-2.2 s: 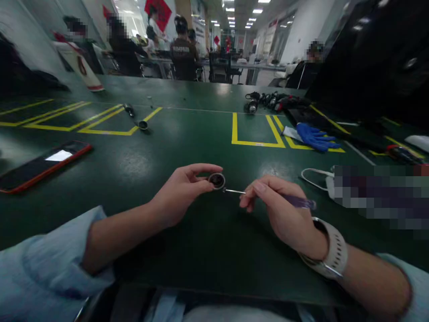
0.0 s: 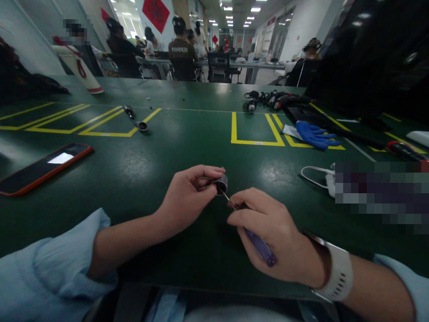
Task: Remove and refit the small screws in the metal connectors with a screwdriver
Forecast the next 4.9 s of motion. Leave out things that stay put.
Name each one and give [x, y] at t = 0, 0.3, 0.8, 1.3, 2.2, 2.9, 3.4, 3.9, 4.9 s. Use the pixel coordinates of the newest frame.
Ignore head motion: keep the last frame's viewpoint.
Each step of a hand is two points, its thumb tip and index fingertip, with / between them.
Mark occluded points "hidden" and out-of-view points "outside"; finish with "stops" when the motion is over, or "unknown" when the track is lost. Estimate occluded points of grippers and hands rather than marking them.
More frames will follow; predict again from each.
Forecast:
purple-handled screwdriver: [248, 231] [248, 230] [252, 228] [253, 227] [252, 228] [252, 228] [252, 228] [244, 230] [236, 249]
round metal connector: [221, 184] [222, 186] [221, 185] [221, 185] [222, 185] [223, 185] [167, 138] [130, 131] [129, 127]
left hand: [221, 186]/[224, 181] [221, 188]/[226, 182] [222, 187]/[224, 181] [223, 188]/[224, 180] [221, 188]/[222, 180] [223, 189]/[223, 180] [172, 138]/[169, 132] [135, 130]/[129, 122] [200, 165]/[189, 173]
right hand: [242, 227]/[227, 229] [244, 226]/[228, 230] [246, 225]/[231, 230] [246, 224]/[232, 231] [244, 225]/[231, 229] [244, 226]/[230, 230] [246, 229]/[233, 233] [240, 232]/[228, 237] [236, 252]/[224, 258]

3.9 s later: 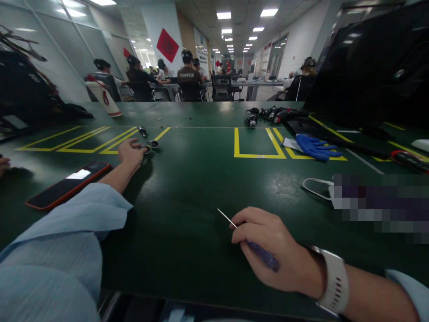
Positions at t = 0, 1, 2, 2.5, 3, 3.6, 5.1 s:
purple-handled screwdriver: [248, 241] [242, 260] [238, 254] [269, 200] [267, 206] [262, 214] [257, 207]
round metal connector: [153, 144] [153, 144] [184, 149] [208, 153] [218, 202] [221, 203] [222, 193]
left hand: [150, 148]/[144, 141] [207, 179]/[197, 186] [173, 137]/[171, 140] [207, 145]/[209, 145] [232, 207]/[222, 204] [233, 204]/[224, 207] [233, 197]/[225, 200]
right hand: [245, 243]/[234, 247] [242, 263]/[231, 269] [238, 260]/[227, 264] [257, 205]/[253, 208] [261, 201]/[254, 206] [249, 210]/[241, 218] [248, 203]/[239, 207]

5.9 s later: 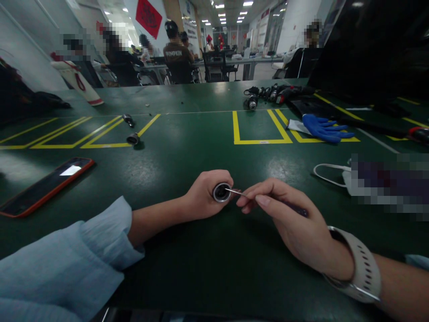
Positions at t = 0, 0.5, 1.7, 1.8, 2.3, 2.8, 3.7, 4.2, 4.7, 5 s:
purple-handled screwdriver: [268, 201] [268, 204] [266, 216] [264, 217] [263, 223] [261, 227] [260, 224] [265, 217] [282, 223] [279, 231]
round metal connector: [222, 192] [222, 190] [221, 191] [219, 188] [222, 192] [218, 186] [221, 188] [222, 189] [227, 204] [227, 203]
left hand: [235, 193]/[226, 196] [233, 190]/[225, 194] [236, 188]/[224, 193] [236, 186]/[223, 192] [235, 187]/[224, 192] [234, 185]/[223, 190] [234, 184]/[223, 190] [236, 188]/[224, 192] [237, 204]/[230, 205] [239, 208]/[229, 207]
right hand: [257, 198]/[247, 202] [256, 200]/[245, 202] [253, 215]/[242, 217] [252, 218]/[240, 218] [251, 223]/[241, 225] [250, 228]/[238, 226] [250, 225]/[239, 225] [251, 217]/[241, 220] [265, 215]/[257, 231] [258, 224]/[254, 240]

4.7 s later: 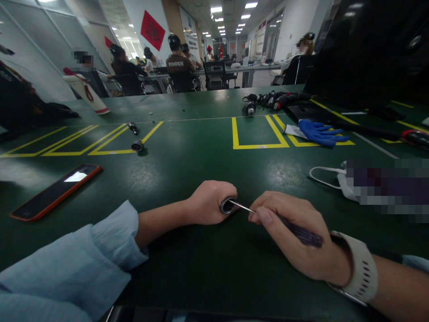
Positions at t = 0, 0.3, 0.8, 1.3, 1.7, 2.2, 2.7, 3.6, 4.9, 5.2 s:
purple-handled screwdriver: [275, 221] [273, 228] [271, 208] [267, 209] [265, 200] [267, 210] [265, 199] [274, 208] [242, 171] [232, 166]
round metal connector: [227, 206] [227, 206] [227, 203] [223, 195] [222, 194] [224, 197] [219, 191] [218, 189] [221, 181] [220, 170]
left hand: [237, 207]/[230, 207] [239, 210]/[229, 209] [237, 205]/[230, 206] [237, 194]/[226, 198] [235, 192]/[224, 196] [236, 194]/[226, 198] [237, 193]/[224, 196] [237, 191]/[224, 193] [230, 183]/[229, 175] [228, 180]/[226, 159]
right hand: [260, 214]/[253, 229] [254, 222]/[251, 237] [254, 195]/[250, 217] [255, 197]/[246, 214] [258, 184]/[250, 201] [253, 196]/[245, 214] [259, 187]/[251, 203] [260, 205]/[258, 217] [225, 190]/[226, 181] [219, 176]/[222, 171]

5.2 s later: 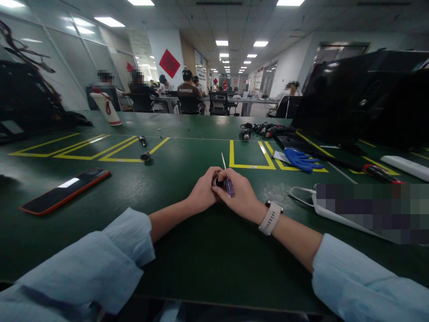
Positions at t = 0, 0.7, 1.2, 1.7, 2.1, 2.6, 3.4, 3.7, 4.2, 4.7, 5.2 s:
purple-handled screwdriver: [227, 179] [255, 159] [268, 150] [233, 185] [257, 199] [246, 222] [249, 221] [250, 208] [252, 212] [252, 211] [248, 207]
round metal connector: [145, 157] [145, 157] [156, 157] [206, 187] [219, 197] [218, 209] [217, 210] [216, 207] stops
round metal connector: [219, 181] [244, 163] [254, 156] [256, 159] stops
left hand: [223, 191]/[223, 174] [157, 154]/[144, 146] [162, 159]/[157, 158] [213, 196]/[206, 187] [225, 209]/[224, 197] [228, 220]/[223, 214] [228, 221]/[223, 214] [227, 221]/[221, 212] stops

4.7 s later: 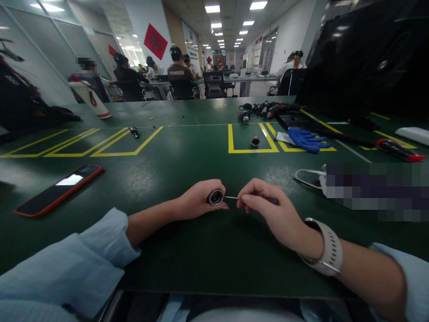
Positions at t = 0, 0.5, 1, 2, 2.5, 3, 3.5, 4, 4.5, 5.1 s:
purple-handled screwdriver: [253, 199] [249, 195] [248, 197] [243, 208] [240, 207] [241, 210] [237, 212] [245, 208] [248, 207] [249, 201]
round metal connector: [216, 197] [215, 195] [213, 193] [212, 189] [209, 187] [210, 186] [208, 185] [208, 185] [210, 185] [223, 152]
left hand: [228, 208]/[220, 201] [228, 208]/[220, 200] [227, 205]/[219, 199] [225, 197]/[218, 194] [221, 192]/[216, 191] [223, 194]/[216, 191] [224, 193]/[215, 190] [224, 194]/[215, 190] [226, 192]/[218, 185] [234, 157]/[227, 152]
right hand: [242, 198]/[241, 205] [244, 191]/[244, 195] [239, 194]/[234, 199] [236, 209]/[231, 213] [233, 209]/[228, 211] [236, 213]/[230, 215] [232, 216]/[225, 218] [237, 212]/[234, 216] [241, 211]/[236, 215] [242, 205]/[238, 208]

